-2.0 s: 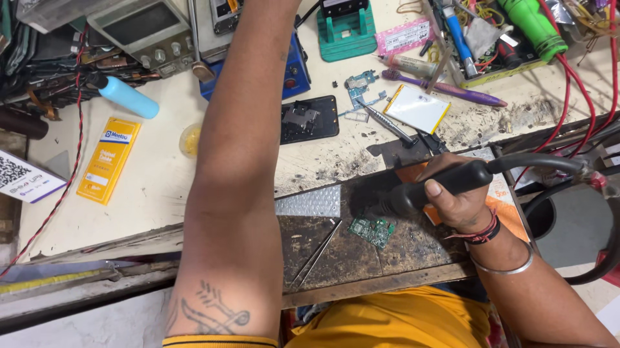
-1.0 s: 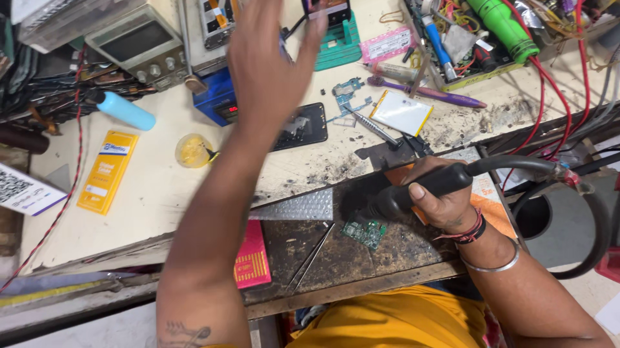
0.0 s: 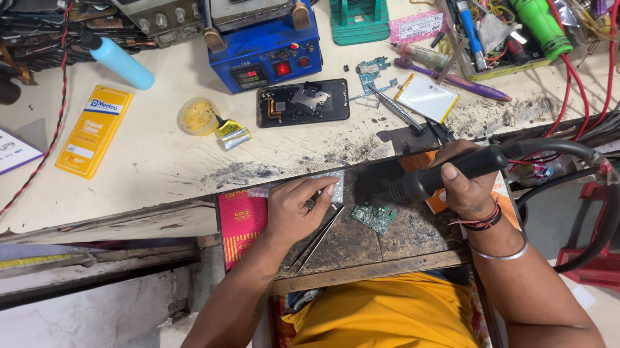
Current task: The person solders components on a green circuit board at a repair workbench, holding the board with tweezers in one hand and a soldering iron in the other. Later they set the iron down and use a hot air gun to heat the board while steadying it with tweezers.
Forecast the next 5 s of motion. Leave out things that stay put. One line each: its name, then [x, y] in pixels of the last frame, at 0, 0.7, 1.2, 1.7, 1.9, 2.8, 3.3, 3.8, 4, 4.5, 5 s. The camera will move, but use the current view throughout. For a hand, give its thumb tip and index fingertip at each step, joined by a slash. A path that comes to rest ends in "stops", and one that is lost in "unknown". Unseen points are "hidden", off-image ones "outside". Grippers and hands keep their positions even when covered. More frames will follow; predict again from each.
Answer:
right hand: [445, 169]/[439, 167] [446, 168]/[440, 165] [447, 166]/[443, 162] [450, 167]/[444, 164] [451, 167]/[444, 166] [457, 166]/[450, 162] stops

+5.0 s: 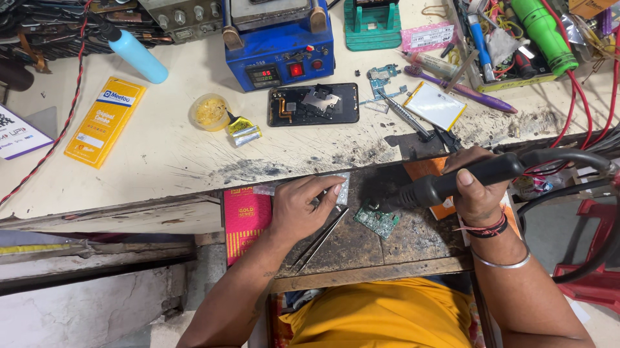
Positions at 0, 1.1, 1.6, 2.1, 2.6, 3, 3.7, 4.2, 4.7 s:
black hot air gun: [457, 182] [457, 180] [457, 180] [458, 181] [459, 180] [458, 180] [459, 181] [464, 186] [467, 191]
right hand: [462, 174]/[454, 172] [462, 173]/[455, 172] [463, 174]/[456, 171] [464, 173]/[456, 173] [464, 173]/[456, 174] [463, 173]/[456, 171] [464, 173]/[456, 173] [474, 177]/[464, 176] [481, 183]/[469, 181]

